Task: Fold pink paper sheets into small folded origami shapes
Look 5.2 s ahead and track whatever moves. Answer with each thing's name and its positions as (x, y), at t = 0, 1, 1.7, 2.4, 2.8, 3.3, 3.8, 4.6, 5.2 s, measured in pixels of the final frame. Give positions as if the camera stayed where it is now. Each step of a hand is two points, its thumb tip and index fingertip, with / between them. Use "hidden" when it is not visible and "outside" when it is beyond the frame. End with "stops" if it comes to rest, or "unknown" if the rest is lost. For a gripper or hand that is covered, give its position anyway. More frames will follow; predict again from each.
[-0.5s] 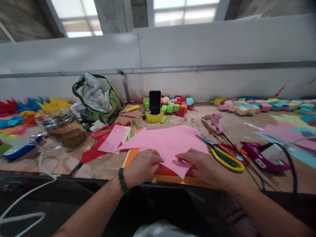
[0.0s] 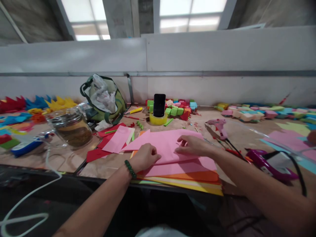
pink square origami paper: (171, 150) (170, 148) (172, 152) (172, 156) (172, 157) (176, 157) (175, 157) stops
left hand: (160, 155)/(156, 159) (172, 137)/(164, 143) (171, 138)/(172, 143) (173, 141)/(172, 146) (170, 144)/(172, 141) (168, 166)/(169, 166) (166, 169)/(170, 170) (160, 168)/(168, 167) (140, 168)/(150, 163)
right hand: (175, 151)/(177, 143) (172, 138)/(179, 144) (174, 141)/(179, 147) (173, 143)/(176, 146) (173, 143)/(176, 146) (174, 145)/(175, 148) (178, 150)/(173, 151) (200, 171)/(194, 176) (215, 175)/(205, 175)

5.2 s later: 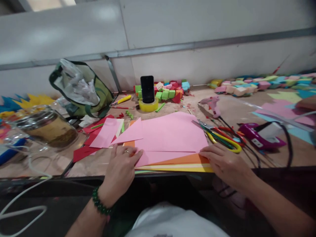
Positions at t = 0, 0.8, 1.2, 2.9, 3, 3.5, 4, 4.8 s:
pink square origami paper: (165, 144) (166, 141) (163, 139) hidden (113, 139) (159, 154) (167, 155) (166, 156)
left hand: (133, 159)/(143, 152) (164, 152)/(164, 151) (157, 149)/(161, 152) unknown
right hand: (208, 155)/(198, 156) (208, 150)/(200, 150) (212, 154)/(202, 151) (199, 152)/(196, 141) (198, 150)/(196, 138) (166, 147)/(166, 129) (178, 147)/(179, 130) (174, 147)/(175, 131)

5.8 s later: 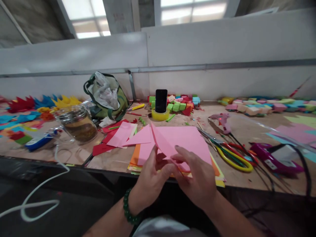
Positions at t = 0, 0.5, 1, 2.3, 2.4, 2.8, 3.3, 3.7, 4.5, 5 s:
pink square origami paper: (165, 149) (164, 151) (174, 163) (176, 160) (176, 159) (175, 151) (174, 152) (177, 158) (177, 158) (181, 161)
left hand: (172, 163)/(165, 144) (169, 158)/(167, 148) (159, 152)/(151, 135) (157, 160)/(160, 166) (159, 156)/(157, 164) (157, 153)/(157, 157) (156, 153)/(157, 158) (157, 153)/(157, 158) (163, 147)/(158, 154) (161, 154)/(158, 161)
right hand: (174, 161)/(176, 147) (168, 166)/(173, 172) (194, 147)/(195, 136) (199, 171)/(190, 167) (196, 167)/(192, 165) (186, 150)/(189, 144) (181, 153)/(184, 145) (184, 157)/(187, 151) (190, 154)/(190, 144) (200, 150)/(205, 138)

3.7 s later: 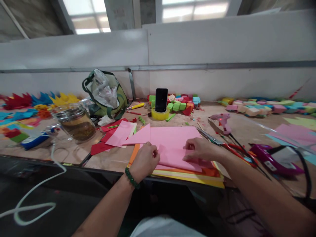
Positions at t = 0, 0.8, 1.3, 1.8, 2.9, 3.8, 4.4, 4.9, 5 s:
pink square origami paper: (177, 158) (178, 159) (181, 162) (180, 164) (180, 160) (173, 145) (169, 146) stops
left hand: (157, 153)/(157, 158) (164, 147)/(158, 154) (162, 154)/(158, 161) (161, 157)/(157, 165) (160, 150)/(153, 160) (160, 142)/(168, 142) (154, 145)/(169, 153) stops
right hand: (184, 158)/(187, 151) (191, 155)/(191, 145) (202, 151)/(206, 139) (202, 152)/(204, 142) (194, 149)/(198, 138) (181, 142)/(179, 133) (180, 151)/(168, 155) unknown

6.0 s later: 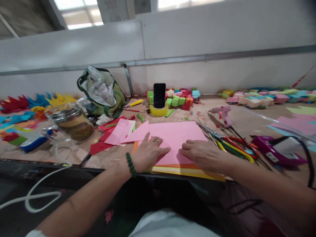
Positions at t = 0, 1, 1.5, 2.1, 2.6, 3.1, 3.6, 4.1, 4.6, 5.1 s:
pink square origami paper: (173, 142) (174, 142) (173, 143) (172, 143) (173, 143) (173, 153) (175, 149) (173, 149) (170, 155) (178, 162)
left hand: (158, 154)/(170, 151) (157, 155)/(163, 153) (153, 155)/(158, 152) (156, 143)/(157, 139) (166, 146)/(163, 143) (161, 151)/(155, 146) (156, 146)/(145, 127) (158, 153)/(147, 132) (153, 154)/(147, 137) (139, 163)/(159, 148)
right hand: (188, 156)/(183, 158) (201, 156)/(193, 159) unknown

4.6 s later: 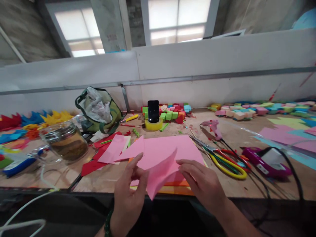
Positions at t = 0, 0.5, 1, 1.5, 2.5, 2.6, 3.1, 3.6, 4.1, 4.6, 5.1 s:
pink square origami paper: (162, 172) (171, 180) (173, 183) (168, 170) (170, 172) (169, 170) (169, 171) (169, 174) (169, 176) (164, 178) (165, 180)
left hand: (145, 173)/(140, 154) (132, 182)/(152, 165) (151, 188)/(158, 188) (153, 175)/(146, 182) (155, 170)/(149, 158) (154, 168)/(152, 171) (155, 172)/(153, 172) (150, 166)/(145, 181) (149, 168)/(147, 180) (147, 169)/(146, 180) (146, 172)/(146, 180)
right hand: (184, 170)/(178, 171) (192, 177)/(183, 176) (190, 193)/(181, 183) (181, 168)/(183, 162) (179, 169)/(185, 169) (179, 167)/(183, 164) (181, 165)/(183, 150) (182, 168)/(184, 152) (181, 169)/(183, 153) (179, 169)/(180, 161) (181, 169)/(183, 171)

